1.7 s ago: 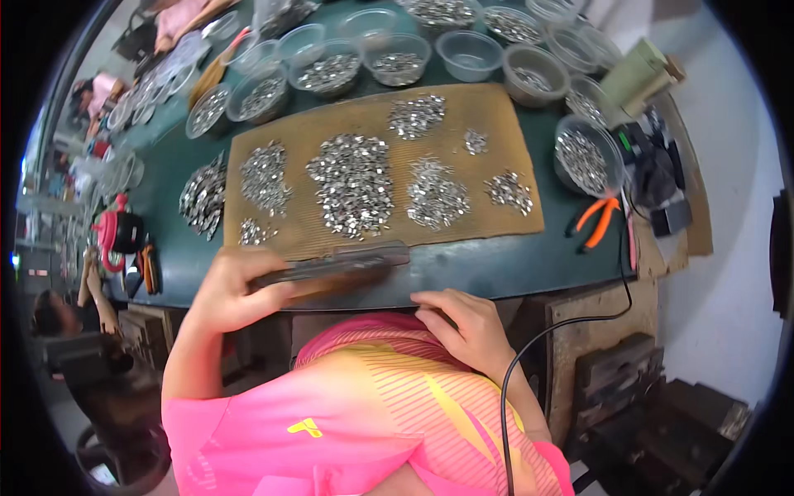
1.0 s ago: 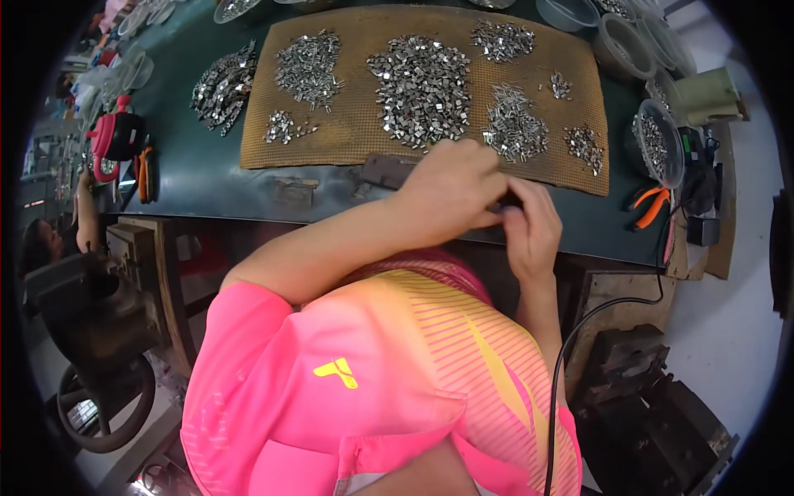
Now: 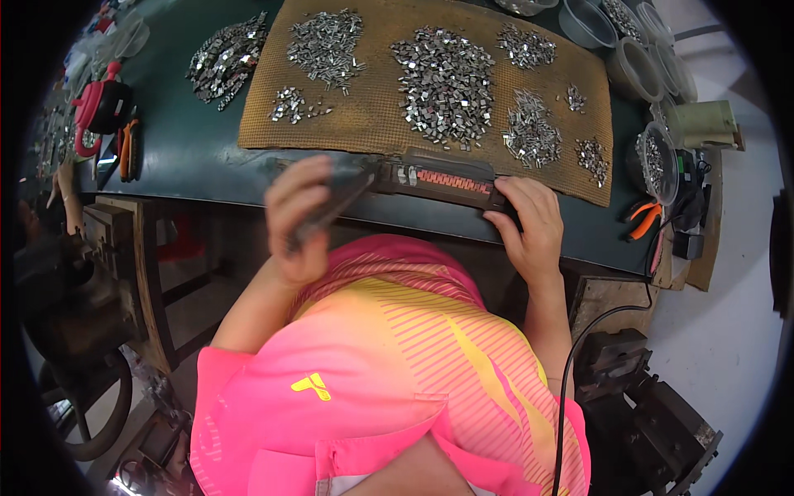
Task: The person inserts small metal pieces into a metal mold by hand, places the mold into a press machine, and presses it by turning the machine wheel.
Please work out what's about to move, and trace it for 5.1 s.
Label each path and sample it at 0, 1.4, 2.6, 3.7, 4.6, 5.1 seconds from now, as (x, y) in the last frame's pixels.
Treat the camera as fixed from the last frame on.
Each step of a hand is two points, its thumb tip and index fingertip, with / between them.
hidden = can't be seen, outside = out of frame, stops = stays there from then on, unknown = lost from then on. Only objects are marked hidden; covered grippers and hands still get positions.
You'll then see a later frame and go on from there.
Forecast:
left hand: (327, 237)/(311, 182) (94, 179)/(139, 146) (59, 377)/(123, 386) (256, 172)/(314, 193) (337, 146)/(360, 168) (433, 167)/(435, 169)
right hand: (486, 213)/(497, 183) (523, 205)/(526, 187) (561, 104)/(563, 99) (492, 203)/(490, 190) (560, 192)/(589, 167) (578, 203)/(588, 192)

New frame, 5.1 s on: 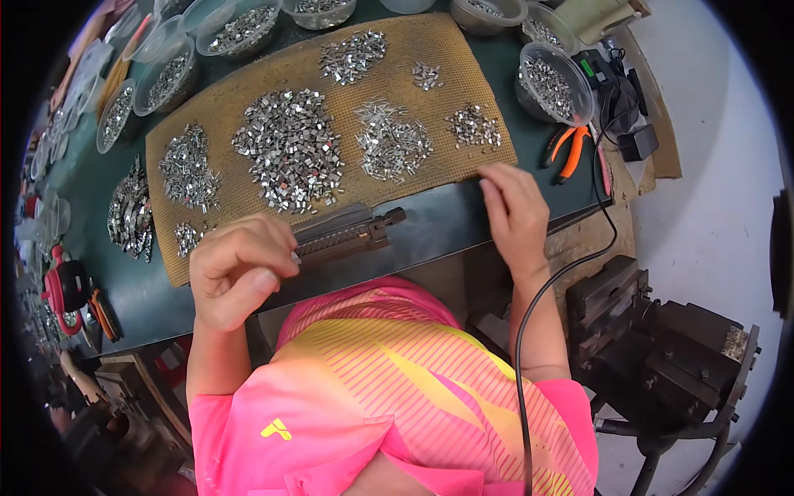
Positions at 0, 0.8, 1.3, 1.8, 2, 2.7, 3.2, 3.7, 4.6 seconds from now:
small silver metal piece: hidden (482, 148) (483, 155) (486, 156) (485, 155) (487, 157) (423, 207) (360, 235) hidden
small silver metal piece: hidden hidden hidden hidden hidden (464, 142) (343, 226) (356, 232) (358, 237)
left hand: (273, 280)/(286, 269) (423, 143)/(430, 133) (448, 150)/(450, 145) (456, 153)/(453, 142) (452, 149)/(451, 139) (440, 150)/(449, 142) (334, 231)/(333, 220) (346, 251)/(346, 237) (349, 248)/(347, 231)
right hand: (482, 184)/(485, 168) (487, 153)/(489, 147) (487, 158)/(490, 154) (489, 160)/(492, 154) (488, 159)/(493, 155) (489, 162)/(493, 157) (430, 209)/(429, 201) (371, 241)/(364, 229) (484, 165)/(482, 157)

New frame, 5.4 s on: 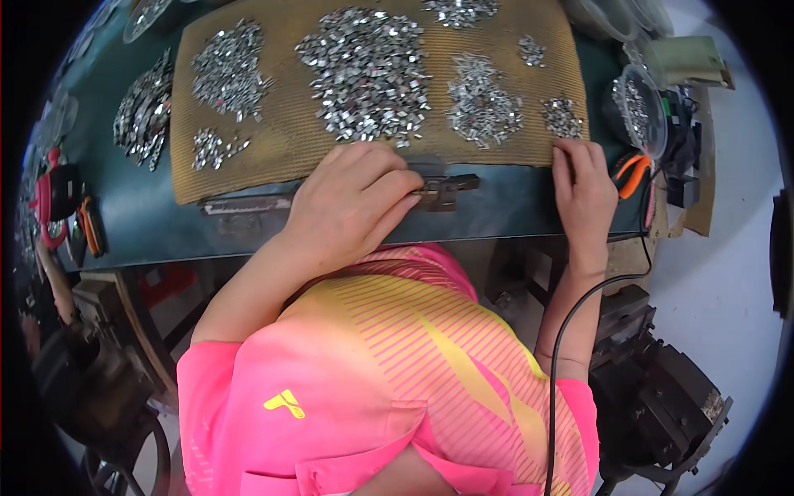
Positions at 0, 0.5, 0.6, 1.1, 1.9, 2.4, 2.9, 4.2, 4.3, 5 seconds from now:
small silver metal piece: (422, 190) (409, 186) (400, 187) (393, 192) hidden hidden hidden hidden hidden hidden
small silver metal piece: (553, 145) (454, 190) (423, 198) (418, 194) hidden hidden hidden hidden hidden hidden
small silver metal piece: hidden hidden hidden hidden hidden (238, 152) (247, 151) (320, 149) (335, 151) (404, 193)
small silver metal piece: hidden hidden hidden hidden hidden hidden (234, 150) (247, 159) (249, 161) (356, 189)
left hand: (407, 198)/(411, 181) (393, 195)/(401, 176) (389, 194)/(391, 177) (382, 202)/(379, 185) (359, 218)/(353, 196) (222, 176)/(215, 161) (233, 160)/(226, 153) (243, 170)/(239, 159) (244, 169)/(239, 159) (345, 194)/(340, 183)
right hand: (558, 149)/(561, 143) (459, 194)/(463, 183) (430, 203)/(430, 192) (425, 199)/(424, 187) (437, 177)/(431, 164) (278, 150)/(263, 141) (260, 145)/(267, 133) (339, 148)/(331, 138) (355, 148)/(349, 138) (418, 199)/(414, 188)

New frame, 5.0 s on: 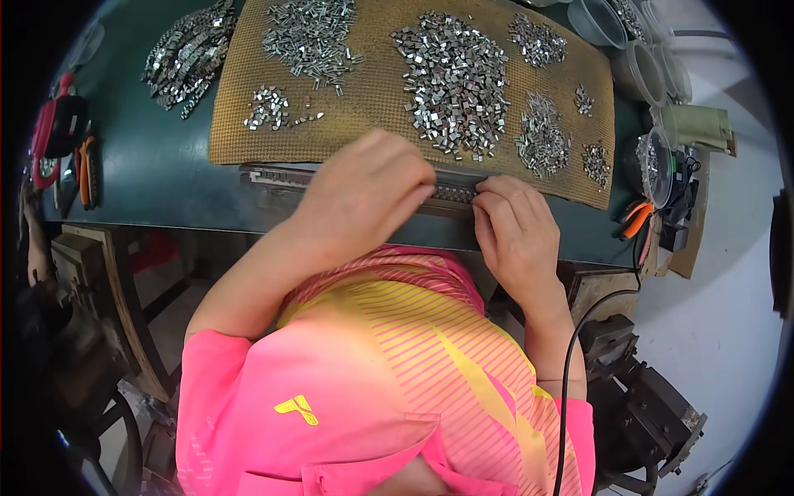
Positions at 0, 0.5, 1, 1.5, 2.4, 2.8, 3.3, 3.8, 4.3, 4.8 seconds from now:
small silver metal piece: (434, 187) (470, 198) hidden hidden hidden hidden hidden hidden hidden hidden
small silver metal piece: hidden hidden hidden (319, 118) (324, 117) (327, 122) (461, 167) (457, 200) hidden hidden
left hand: (419, 190)/(421, 178) (449, 207)/(458, 198) (413, 176)/(422, 161) (293, 127)/(296, 114) (300, 131)/(299, 118) (306, 132)/(300, 124) (304, 133)/(302, 126) (300, 133)/(297, 126) (298, 134)/(297, 124) (295, 139)/(297, 129)
right hand: (478, 208)/(482, 198) (477, 207)/(482, 195) (485, 204)/(484, 195) (409, 146)/(403, 132) (343, 120)/(337, 111) (346, 128)/(344, 122) (468, 175)/(471, 162) (466, 205)/(466, 195) (400, 166)/(395, 154) (326, 137)/(329, 132)

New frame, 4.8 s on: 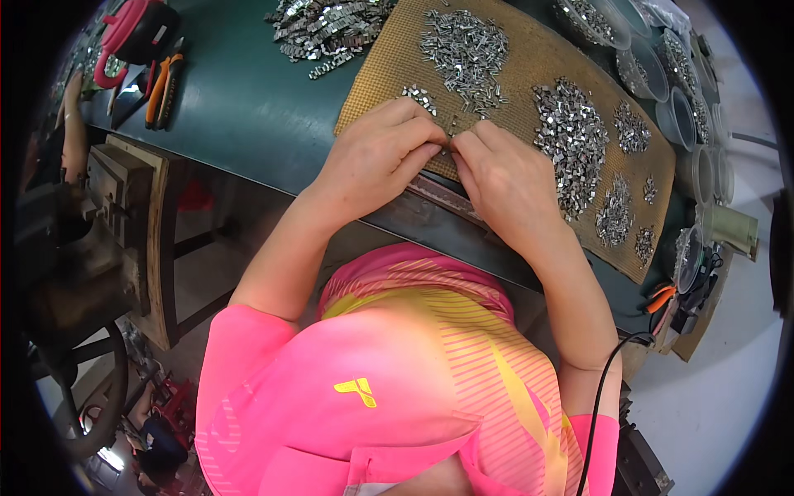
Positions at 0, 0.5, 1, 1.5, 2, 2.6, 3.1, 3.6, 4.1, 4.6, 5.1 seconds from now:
small silver metal piece: (448, 145) (516, 183) (538, 242) (538, 244) hidden hidden hidden hidden hidden hidden hidden
small silver metal piece: hidden hidden hidden hidden hidden (455, 141) (453, 139) (536, 183) (543, 245) stops
left hand: (431, 146)/(437, 138) (438, 154)/(443, 143) (431, 146)/(435, 137) (423, 145)/(432, 134) (435, 155)/(433, 143) (433, 152)/(430, 143) (432, 152)/(429, 141) (426, 144)/(423, 136) (447, 152)/(446, 143) (522, 237)/(529, 229) (521, 240)/(531, 233)
right hand: (460, 156)/(466, 153) (519, 188)/(526, 183) (543, 248)/(551, 240) (544, 250)/(550, 242) (536, 229)/(542, 222) (469, 149)/(469, 141) (459, 144)/(469, 142) (537, 190)/(544, 183) (543, 251)/(552, 243) stops

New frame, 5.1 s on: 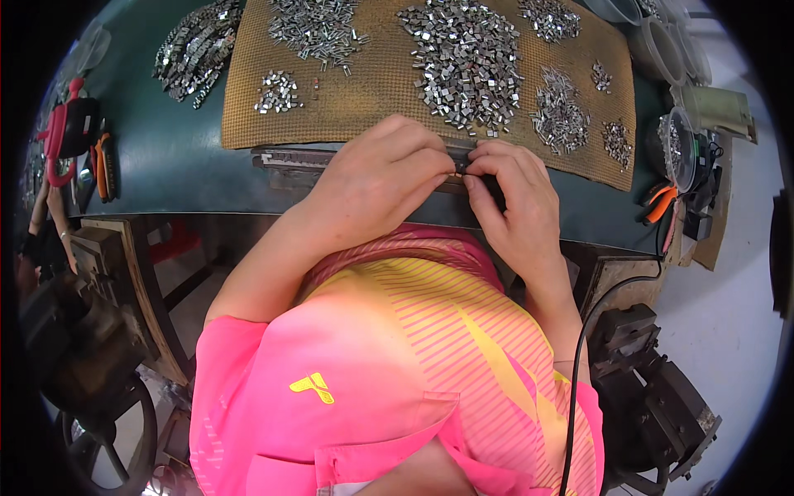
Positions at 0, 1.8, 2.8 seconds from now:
left hand: (436, 180)/(441, 168) (294, 110)/(292, 103) (303, 113)/(295, 108)

